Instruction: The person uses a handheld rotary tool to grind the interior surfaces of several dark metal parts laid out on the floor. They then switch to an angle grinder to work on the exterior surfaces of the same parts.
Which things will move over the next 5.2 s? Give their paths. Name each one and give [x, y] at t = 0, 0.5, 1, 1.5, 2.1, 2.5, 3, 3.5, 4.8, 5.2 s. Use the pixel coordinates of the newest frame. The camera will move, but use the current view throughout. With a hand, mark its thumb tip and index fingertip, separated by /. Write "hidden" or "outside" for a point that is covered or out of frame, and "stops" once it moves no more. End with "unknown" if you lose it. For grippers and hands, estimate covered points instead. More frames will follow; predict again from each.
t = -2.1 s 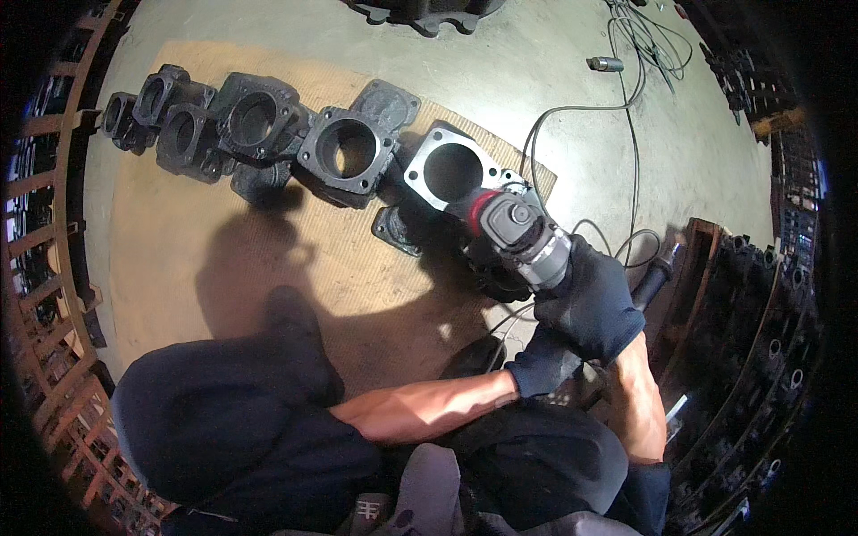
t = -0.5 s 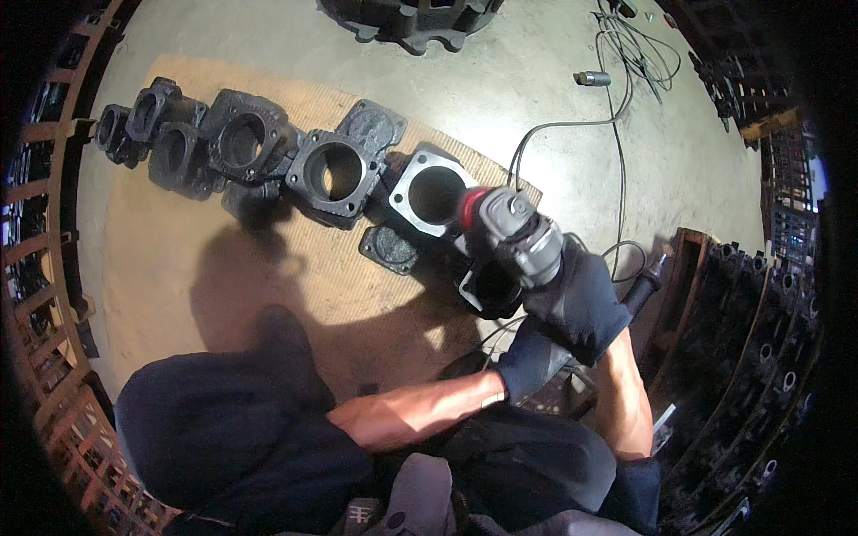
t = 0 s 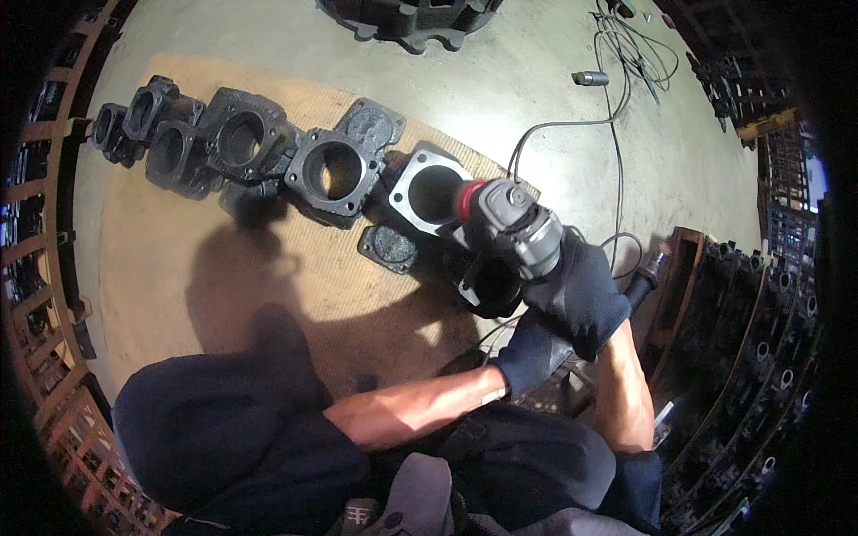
angle grinder with grey head and red attachment: [528, 239] [527, 244] [535, 229] [521, 269] [498, 193] [480, 180] [516, 233] [458, 167] [394, 200] [369, 167]
left hand: [575, 334]/[571, 316] [568, 330]/[569, 317] [578, 321]/[578, 305] [575, 350]/[577, 342] [558, 278]/[567, 266] [555, 264]/[563, 244] [566, 314]/[576, 295] [527, 266]/[537, 244] [500, 262]/[514, 244] [492, 237]/[503, 224]
right hand: [520, 288]/[536, 248] [523, 296]/[538, 257] [530, 275]/[544, 241] [517, 323]/[532, 275] [506, 250]/[512, 202] [492, 233]/[503, 197] [491, 304]/[527, 261] [426, 226]/[449, 184] [402, 250]/[411, 194] [379, 219]/[397, 170]

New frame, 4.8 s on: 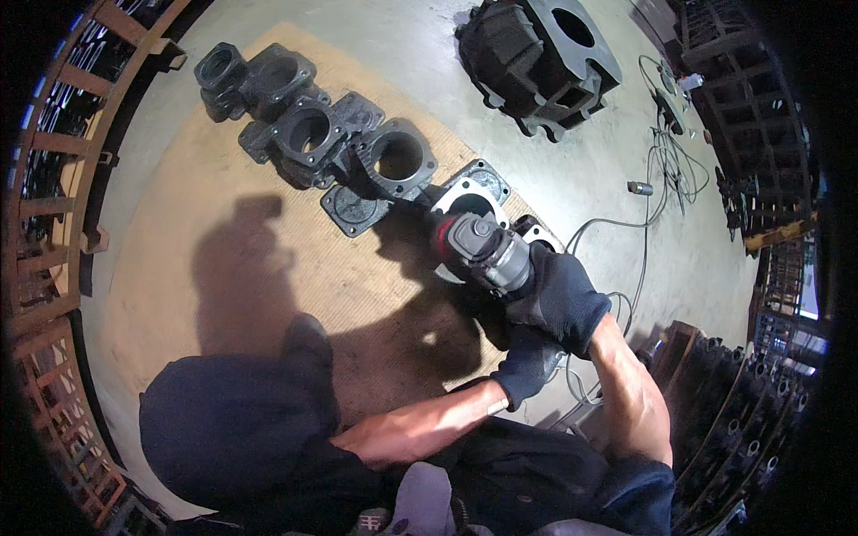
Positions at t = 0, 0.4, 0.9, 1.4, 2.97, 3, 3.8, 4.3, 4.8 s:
angle grinder with grey head and red attachment: [499, 259] [494, 228] [490, 222] [529, 267] [538, 276] [538, 277] [557, 254] [544, 276] [514, 287]
left hand: [556, 326]/[567, 315] [562, 306]/[569, 298] [558, 308]/[563, 295] [565, 344]/[573, 334] [563, 350]/[574, 341] [563, 349]/[574, 341] [584, 339]/[591, 327] [567, 349]/[571, 334] [544, 352]/[554, 340]
right hand: [519, 299]/[528, 260] [513, 273]/[525, 240] [502, 270]/[514, 239] [526, 310]/[539, 279] [530, 326]/[550, 291] [529, 325]/[548, 291] [550, 294]/[562, 266] [534, 316]/[549, 284] [526, 326]/[536, 292]

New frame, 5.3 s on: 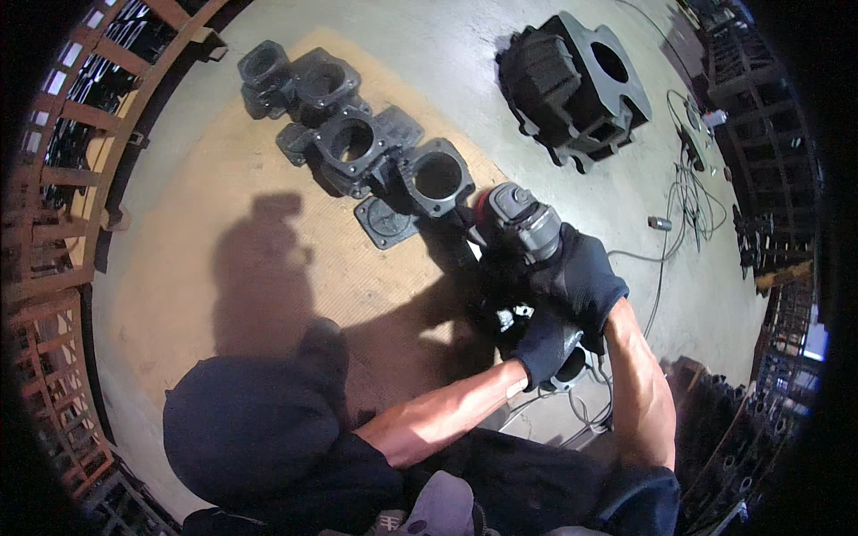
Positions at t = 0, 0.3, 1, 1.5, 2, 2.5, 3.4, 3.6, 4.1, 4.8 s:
angle grinder with grey head and red attachment: [534, 225] [522, 215] [484, 233] [463, 190] [440, 186] [447, 183] [490, 227] [503, 227] [506, 229] [482, 234]
left hand: [570, 322]/[576, 304] [573, 308]/[577, 289] [553, 311]/[554, 294] [536, 291]/[535, 274] [514, 282]/[520, 271] [519, 287]/[518, 275] [548, 314]/[553, 299] [555, 318]/[560, 301] [564, 317]/[570, 303] [557, 320]/[559, 304]
right hand: [523, 277]/[538, 247] [514, 260]/[527, 229] [487, 276]/[500, 239] [468, 233]/[480, 203] [451, 232]/[463, 200] [451, 232]/[464, 202] [483, 268]/[501, 235] [493, 269]/[510, 239] [499, 279]/[518, 243] [492, 278]/[506, 243]

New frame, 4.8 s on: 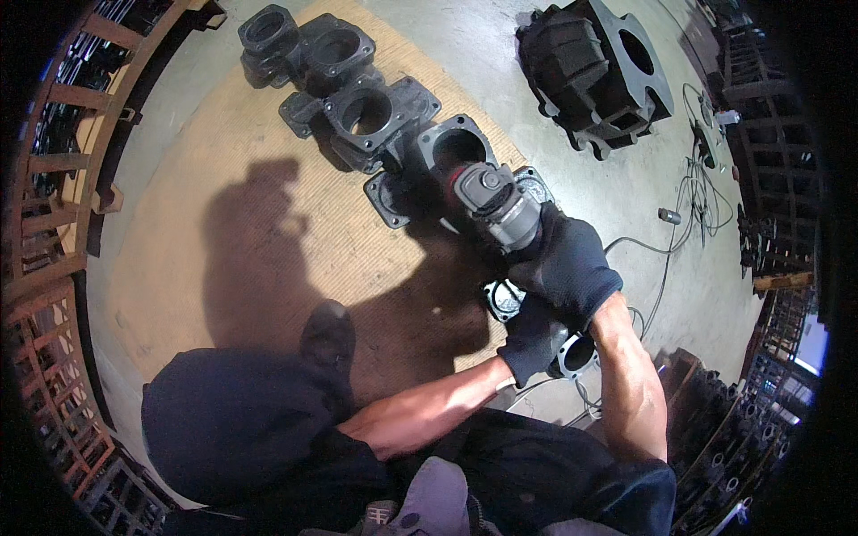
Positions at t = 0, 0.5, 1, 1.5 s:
angle grinder with grey head and red attachment: [507, 214] [527, 194] [535, 222] [523, 151]
left hand: [576, 309]/[579, 292] [577, 303]/[578, 285] [587, 325]/[586, 304] [577, 262]/[580, 246]
right hand: [520, 266]/[534, 228] [531, 242]/[545, 214] [534, 270]/[551, 235] [529, 202]/[541, 174]

